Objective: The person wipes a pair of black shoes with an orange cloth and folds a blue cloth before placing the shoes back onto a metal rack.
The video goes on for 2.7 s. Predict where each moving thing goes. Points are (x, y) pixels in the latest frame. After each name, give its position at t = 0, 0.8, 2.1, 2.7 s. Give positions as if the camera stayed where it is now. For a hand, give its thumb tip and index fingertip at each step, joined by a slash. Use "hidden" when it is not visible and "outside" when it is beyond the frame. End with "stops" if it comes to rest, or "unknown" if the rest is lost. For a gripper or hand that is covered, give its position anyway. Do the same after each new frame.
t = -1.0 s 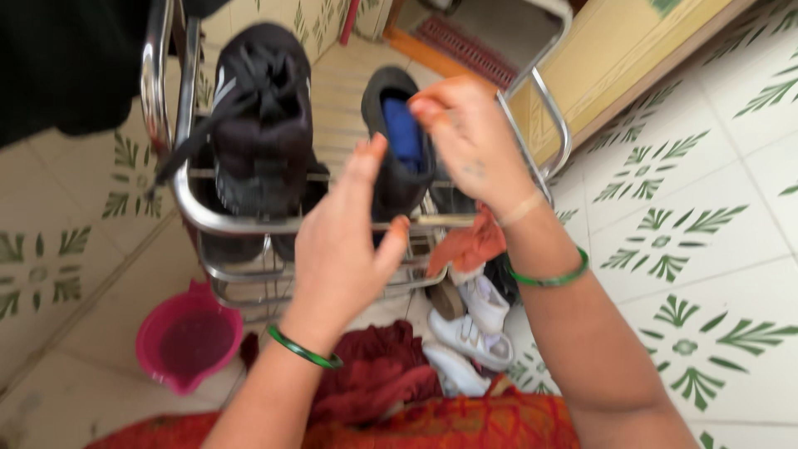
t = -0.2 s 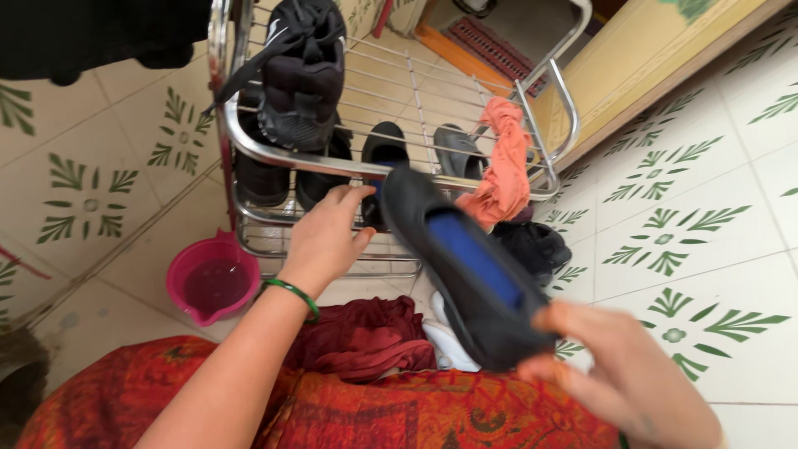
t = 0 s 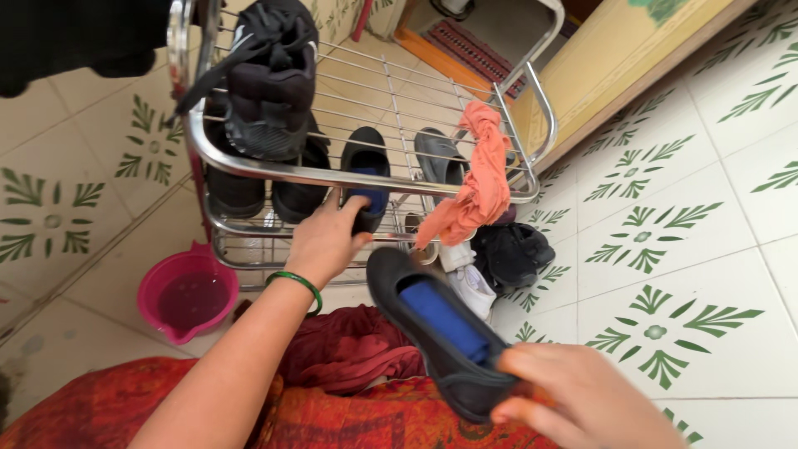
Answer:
black flat shoe with blue insole: (438, 331) (348, 278) (269, 235) hidden
black flat shoe with blue insole: (365, 177) (270, 276) (228, 238) hidden
left hand: (367, 237)/(362, 204) (288, 333)/(267, 308) (283, 301)/(263, 251) (438, 321)/(436, 289)
right hand: (499, 411)/(505, 384) (365, 323)/(373, 300) (323, 303)/(314, 274) (448, 261)/(454, 241)

